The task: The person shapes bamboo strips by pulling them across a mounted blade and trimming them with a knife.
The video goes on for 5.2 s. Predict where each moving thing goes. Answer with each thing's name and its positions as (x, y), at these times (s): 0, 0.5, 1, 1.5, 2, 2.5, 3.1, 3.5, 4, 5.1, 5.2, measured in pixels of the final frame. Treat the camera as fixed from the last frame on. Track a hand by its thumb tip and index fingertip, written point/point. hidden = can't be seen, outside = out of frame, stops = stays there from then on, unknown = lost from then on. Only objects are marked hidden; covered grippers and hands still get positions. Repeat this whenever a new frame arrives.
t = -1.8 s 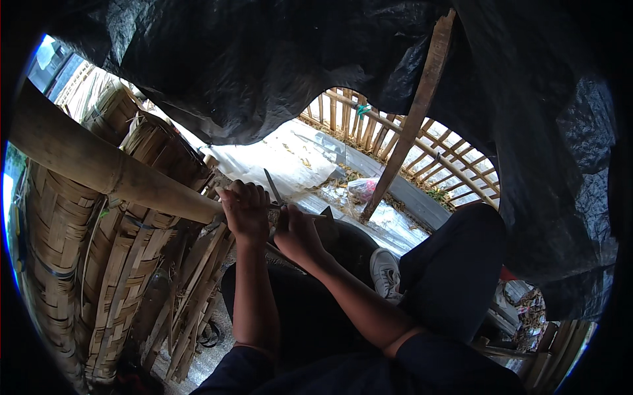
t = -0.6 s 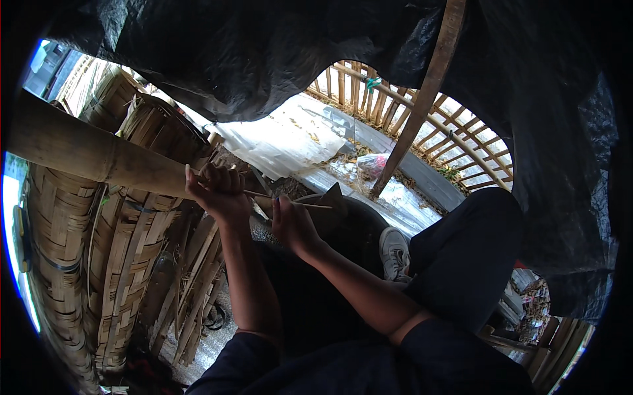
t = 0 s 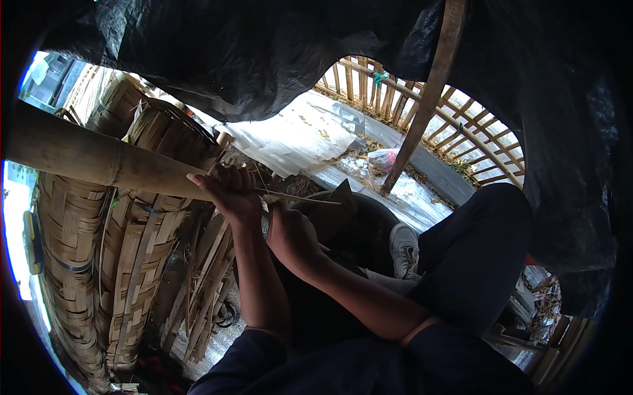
small metal knife: (267, 192) (312, 198) (315, 199) (310, 195) (315, 195) (314, 195) (317, 194) (285, 189) (313, 196) (313, 196) (344, 202)
left hand: (188, 176)/(224, 183) (183, 182)/(218, 190) (180, 181)/(213, 189) (177, 180)/(208, 185) (184, 170)/(217, 178) (183, 169)/(216, 175) (191, 163)/(224, 170) (187, 165)/(219, 173) (181, 169)/(215, 177) (176, 173)/(209, 182) (181, 170)/(215, 179)
right hand: (283, 214)/(285, 213) (306, 206)/(308, 211) (308, 205)/(311, 210) (299, 200)/(305, 205) (303, 199)/(309, 205) (305, 197)/(310, 203) (305, 196)/(310, 203) (293, 203)/(298, 207) (300, 199)/(304, 204) (312, 205)/(316, 209) (331, 207)/(335, 211)

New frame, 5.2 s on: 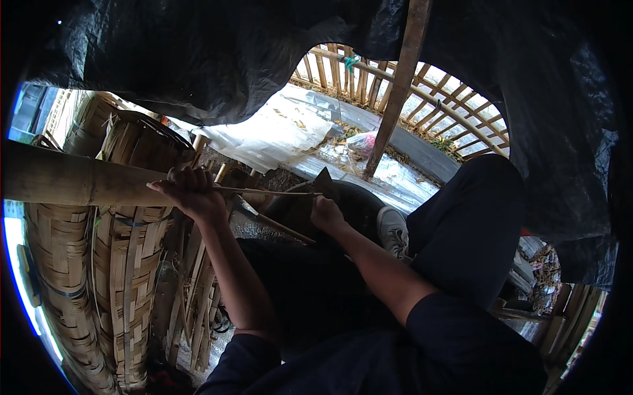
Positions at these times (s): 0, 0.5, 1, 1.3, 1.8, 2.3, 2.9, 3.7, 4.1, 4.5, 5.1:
small metal knife: (318, 196) (319, 198) (325, 202) (283, 188) (275, 197) (291, 191) (291, 193) (283, 194) (286, 196) (322, 202) (329, 202)
thin bamboo strip: (244, 191) (236, 190) (231, 192) (228, 195) (227, 198) (234, 190) (236, 191) (232, 193) (226, 196) (236, 190) (235, 189)
left hand: (148, 187)/(181, 192) (147, 185)/(180, 187) (159, 181)/(193, 183) (154, 185)/(185, 184) (142, 199)/(173, 199) (145, 187)/(177, 185) (143, 190)/(172, 193) (143, 186)/(173, 190) (139, 190)/(169, 194) (147, 179)/(178, 183) (148, 180)/(178, 184)
right hand: (306, 202)/(310, 206) (310, 202)/(314, 205) (324, 206)/(329, 213) (287, 194)/(294, 201) (269, 206)/(273, 209) (293, 201)/(296, 207) (283, 204)/(289, 206) (284, 205)/(286, 207) (288, 206)/(293, 211) (319, 208)/(323, 214) (322, 206)/(326, 211)

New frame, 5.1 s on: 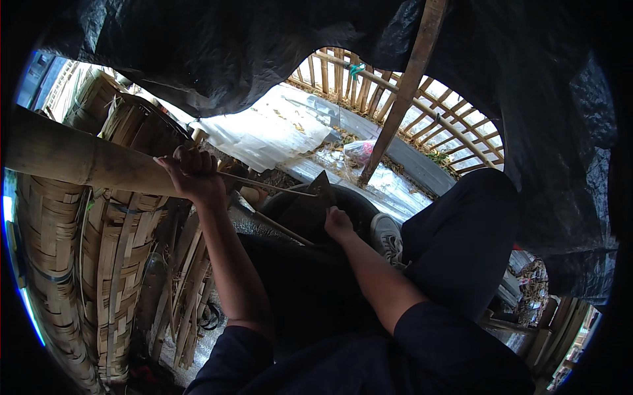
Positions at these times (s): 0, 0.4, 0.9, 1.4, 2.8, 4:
small metal knife: (329, 203) (332, 202) (345, 191) (329, 194) (250, 182) (235, 189)
thin bamboo strip: (244, 180) (243, 183) (239, 180) (237, 183) (239, 188) (233, 191)
left hand: (155, 161)/(185, 169) (150, 169)/(181, 173) (150, 173)/(184, 175) (150, 173)/(181, 170) (148, 181)/(183, 189) (151, 184)/(176, 201)
right hand: (322, 207)/(326, 213) (325, 211)/(330, 214) (342, 198)/(344, 202) (326, 198)/(329, 204) (258, 196)/(261, 200) (243, 205)/(248, 207)

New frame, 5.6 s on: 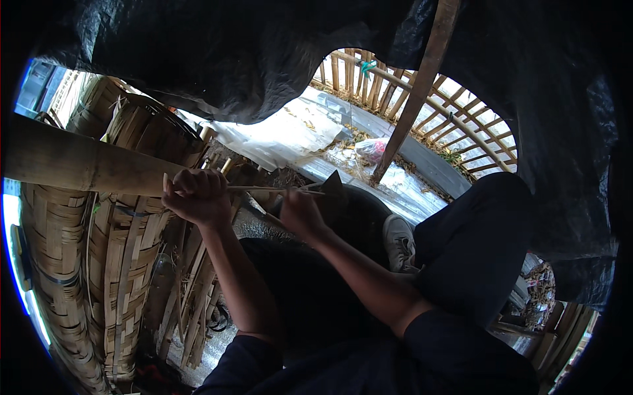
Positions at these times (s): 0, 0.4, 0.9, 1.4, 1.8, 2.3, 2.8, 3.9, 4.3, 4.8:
small metal knife: (302, 188) (303, 190) (310, 187) (334, 196) (337, 200) (303, 190) (310, 187) (303, 198) (302, 190) (262, 176)
right hand: (292, 196)/(294, 200) (297, 199)/(300, 205) (296, 194)/(299, 201) (322, 199)/(324, 202) (328, 203)/(331, 208) (294, 196)/(296, 205) (305, 195)/(306, 197) (299, 205)/(304, 211) (295, 197)/(299, 201) (269, 191)/(271, 199)

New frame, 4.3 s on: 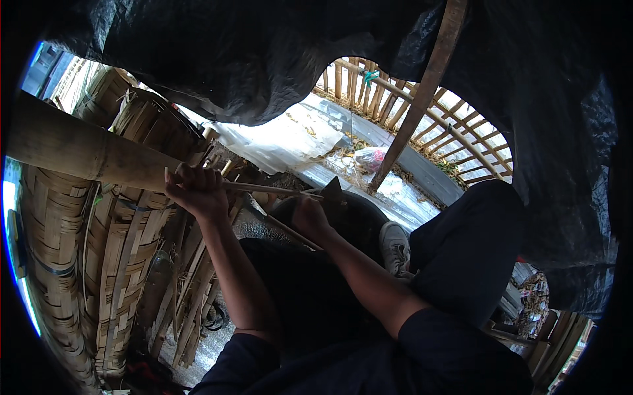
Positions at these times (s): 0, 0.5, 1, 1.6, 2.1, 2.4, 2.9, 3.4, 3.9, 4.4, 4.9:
small metal knife: (305, 194) (267, 177) (299, 195) (261, 177) (260, 179) (306, 191) (327, 199) (321, 196) (341, 200) (312, 192) (318, 194)
thin bamboo strip: (248, 188) (251, 184) (253, 182) (252, 182) (253, 186) (257, 183) (259, 183) (252, 182) (269, 176) (249, 183) (257, 182)
left hand: (165, 170)/(190, 183) (168, 168)/(193, 181) (171, 160)/(201, 173) (168, 165)/(201, 175) (167, 171)/(201, 180) (169, 166)/(204, 174) (171, 165)/(207, 173) (161, 168)/(194, 175) (172, 157)/(208, 166) (157, 169)/(189, 177) (162, 163)/(194, 172)
right hand: (298, 199)/(301, 204) (274, 192)/(275, 200) (287, 199)/(289, 205) (267, 194)/(269, 202) (266, 197)/(267, 202) (297, 196)/(301, 204) (318, 202)/(320, 208) (313, 198)/(315, 204) (325, 204)/(327, 209) (305, 197)/(309, 203) (307, 200)/(312, 206)

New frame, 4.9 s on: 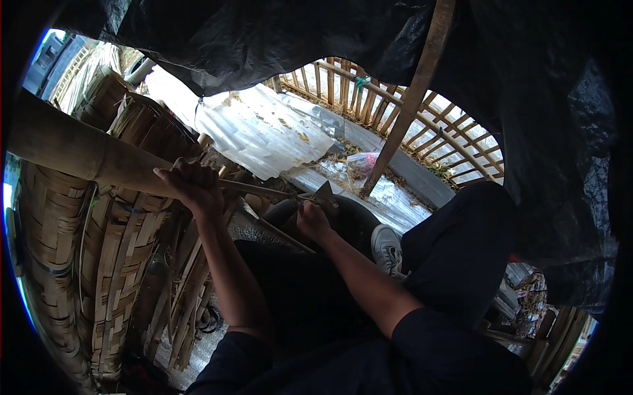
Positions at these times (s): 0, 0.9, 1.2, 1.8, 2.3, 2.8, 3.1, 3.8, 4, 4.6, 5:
small metal knife: (307, 198) (327, 211) (327, 211) (338, 210) (325, 217) (333, 208) (343, 197) (327, 192) (283, 179) (291, 180) (300, 181)
thin bamboo strip: (245, 188) (242, 188) (241, 188) (239, 192) (237, 190) (235, 188) (249, 185) (260, 184) (249, 196) (261, 188) (279, 210)
left hand: (154, 170)/(185, 178) (154, 173)/(185, 178) (154, 170)/(184, 175) (137, 183)/(167, 194) unknown
right hand: (296, 205)/(301, 211) (318, 219)/(321, 224) (322, 218)/(324, 225) (334, 218)/(337, 224) (322, 221)/(326, 224) (333, 210)/(336, 216) (345, 202)/(345, 211) (326, 193)/(323, 201) (294, 184)/(294, 195) (283, 179)/(285, 195) (309, 193)/(309, 202)

